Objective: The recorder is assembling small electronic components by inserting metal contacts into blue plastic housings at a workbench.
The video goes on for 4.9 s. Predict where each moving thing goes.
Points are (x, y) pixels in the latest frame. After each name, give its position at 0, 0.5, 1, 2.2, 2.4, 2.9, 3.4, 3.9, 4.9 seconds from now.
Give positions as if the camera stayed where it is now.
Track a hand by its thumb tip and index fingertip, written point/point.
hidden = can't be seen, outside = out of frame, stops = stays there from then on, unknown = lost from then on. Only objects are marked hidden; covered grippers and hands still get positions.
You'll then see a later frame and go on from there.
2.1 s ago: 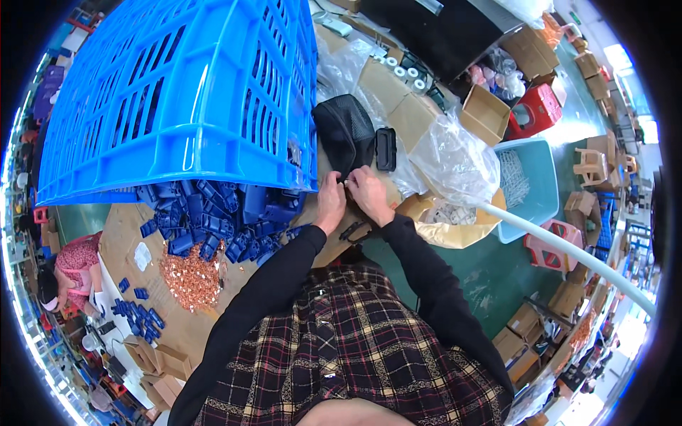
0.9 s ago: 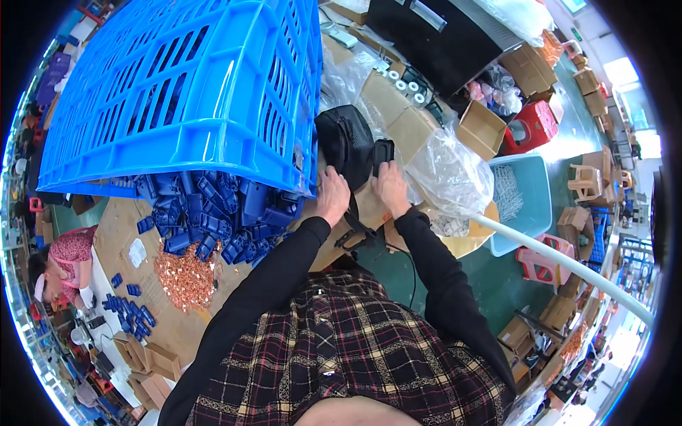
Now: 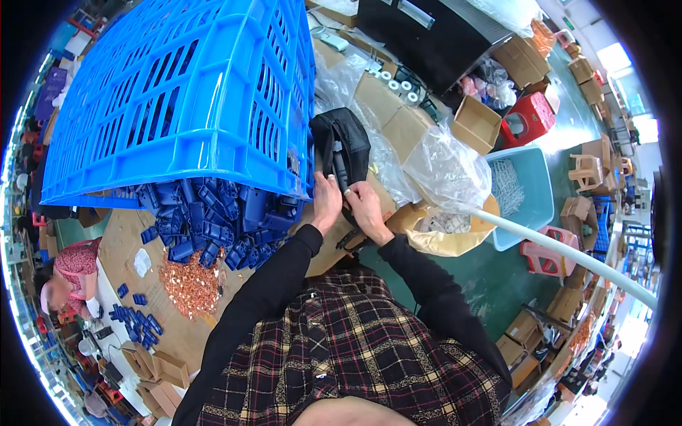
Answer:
left hand: (331, 175)/(324, 175) (331, 176)/(328, 179) (328, 172)/(327, 178) (326, 164)/(330, 172) (326, 165)/(331, 172) (331, 166)/(333, 171) stops
right hand: (349, 190)/(352, 191) (346, 169)/(346, 172) (343, 170)/(345, 175) (358, 168)/(365, 166) (356, 170)/(363, 167) (357, 170)/(363, 167) (355, 171)/(359, 165) (355, 171)/(358, 166) (351, 172)/(353, 166)

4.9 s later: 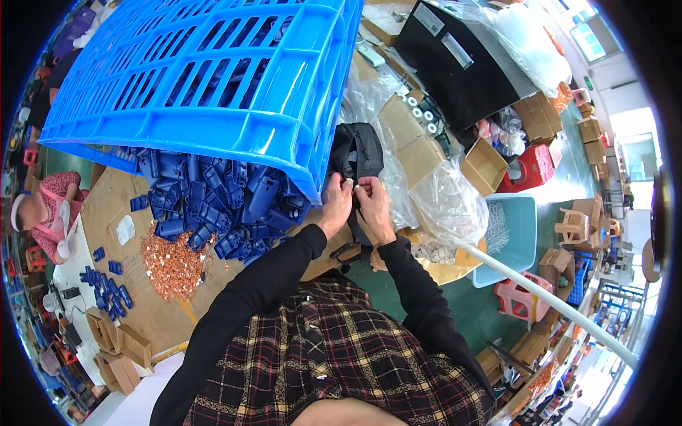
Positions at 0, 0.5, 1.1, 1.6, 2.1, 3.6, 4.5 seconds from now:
black zip pouch: (357, 152) (356, 152) (357, 154) (357, 153) (353, 161) (375, 169) (360, 187)
left hand: (349, 181)/(344, 184) (350, 183)/(345, 184) (350, 182)/(345, 185) (358, 182)/(349, 184) (356, 192)/(349, 189) (356, 148)/(356, 152) (232, 270)/(236, 261)
right hand: (359, 186)/(362, 181) (360, 185)/(363, 181) (366, 182)/(368, 181) (362, 189)/(362, 184) (366, 141)/(364, 129) (364, 227)/(364, 224) (290, 258)/(291, 255)

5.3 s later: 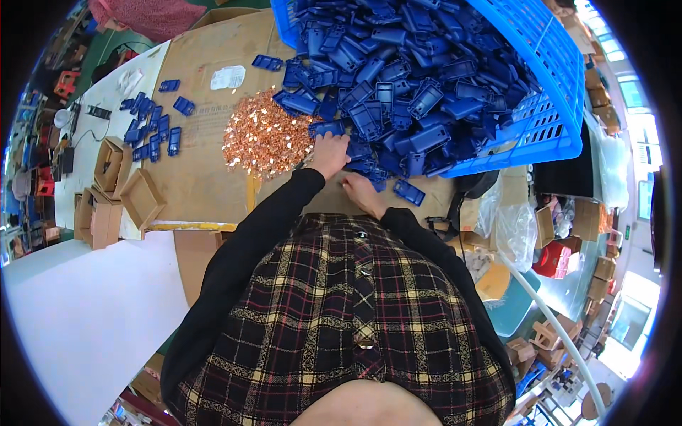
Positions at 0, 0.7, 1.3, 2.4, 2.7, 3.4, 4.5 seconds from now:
blue plastic housing: (326, 129) (294, 154) (293, 165) (336, 170) (337, 173) (349, 181) (193, 139)
left hand: (347, 157)/(344, 141) (290, 157)/(295, 154) (289, 167)/(294, 158) (334, 165)/(340, 148) (335, 162)/(338, 151) (347, 166)/(352, 161) (201, 142)/(194, 138)
right hand: (345, 185)/(344, 182) (327, 173)/(327, 167) (330, 171)/(328, 166) (346, 153)/(348, 146) (345, 156)/(353, 141) (355, 168)/(356, 153) (330, 178)/(334, 174)

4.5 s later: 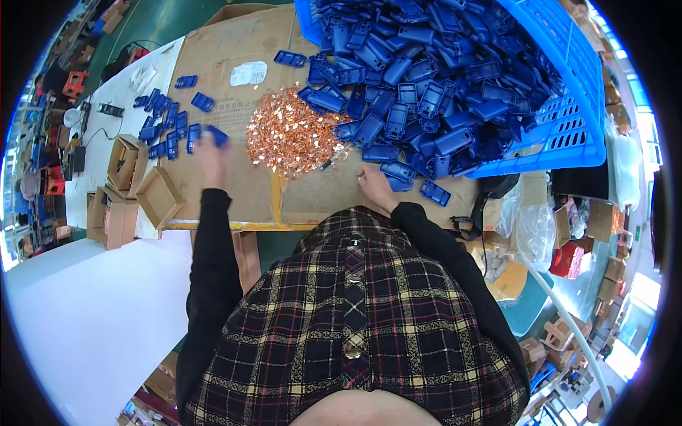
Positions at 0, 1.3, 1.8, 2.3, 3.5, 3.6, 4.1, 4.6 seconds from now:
blue plastic housing: hidden (304, 134) (369, 164) (367, 168) (306, 172) (263, 159) hidden hidden
left hand: (223, 138)/(215, 134) (296, 122)/(297, 108) (370, 160)/(372, 143) (368, 156)/(372, 149) (297, 160)/(301, 158) (255, 150)/(260, 149) (304, 103)/(305, 98) (327, 114)/(329, 100)
right hand: (356, 177)/(360, 173) (364, 160)/(365, 159) (378, 150)/(378, 145) (375, 155)/(379, 143) (335, 162)/(341, 160) (344, 163)/(349, 161) (340, 167)/(340, 164) (346, 178)/(349, 176)

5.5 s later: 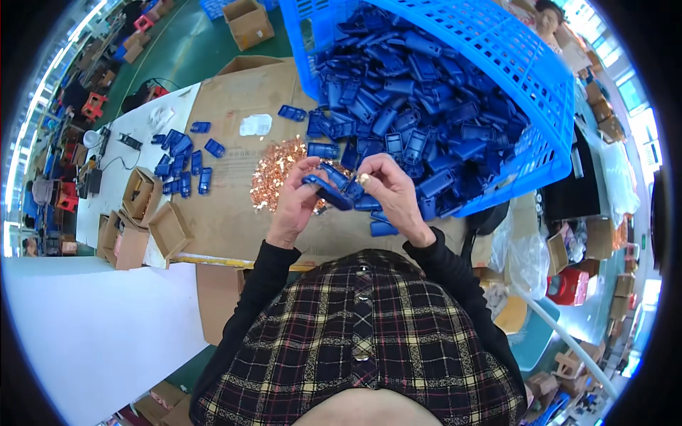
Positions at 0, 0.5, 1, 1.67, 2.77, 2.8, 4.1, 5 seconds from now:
blue plastic housing: (328, 192) (350, 210) (347, 215) (338, 223) (201, 179) (201, 179) hidden hidden
blue plastic housing: hidden (332, 177) (332, 177) (332, 177) (332, 177) (332, 177) (312, 204) (345, 218)
left hand: (318, 183)/(319, 163) (349, 206)/(352, 189) (346, 204)/(350, 195) (339, 212)/(344, 207) (215, 183)/(209, 179) (231, 179)/(227, 175) (315, 201)/(317, 189) (341, 210)/(347, 199)
right hand: (364, 180)/(363, 176) (360, 194)/(360, 190) (352, 201)/(357, 188) (343, 214)/(346, 204) (325, 217)/(328, 215) (327, 217)/(329, 215) (347, 199)/(348, 197) (351, 205)/(352, 190)

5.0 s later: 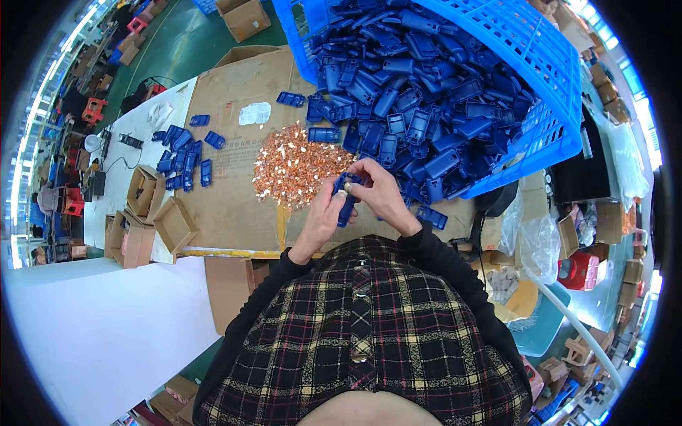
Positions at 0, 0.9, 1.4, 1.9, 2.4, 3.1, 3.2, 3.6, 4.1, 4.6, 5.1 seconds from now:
blue plastic housing: (345, 199) (346, 204) (338, 214) (202, 164) hidden hidden hidden hidden hidden hidden hidden
blue plastic housing: (324, 135) (324, 135) (324, 135) (324, 135) (324, 135) (300, 142) (299, 156) (312, 186) (356, 190) (346, 202) (332, 223)
left hand: (342, 192)/(347, 180) (345, 193)/(348, 189) (335, 202)/(340, 198) (210, 164)/(207, 162) (307, 135)/(309, 131) (293, 148)/(294, 136) (294, 162)/(295, 149) (317, 190)/(314, 173) (353, 187)/(357, 175) (344, 192)/(351, 186) (331, 212)/(338, 210)
right hand: (352, 185)/(352, 171) (353, 194)/(355, 185) (342, 201)/(348, 196) (341, 199)/(343, 195) (340, 201)/(338, 196) (347, 211)/(346, 207) (348, 212)/(346, 207) (344, 192)/(344, 189) (363, 178)/(369, 167) (352, 193)/(353, 182) (338, 212)/(342, 205)

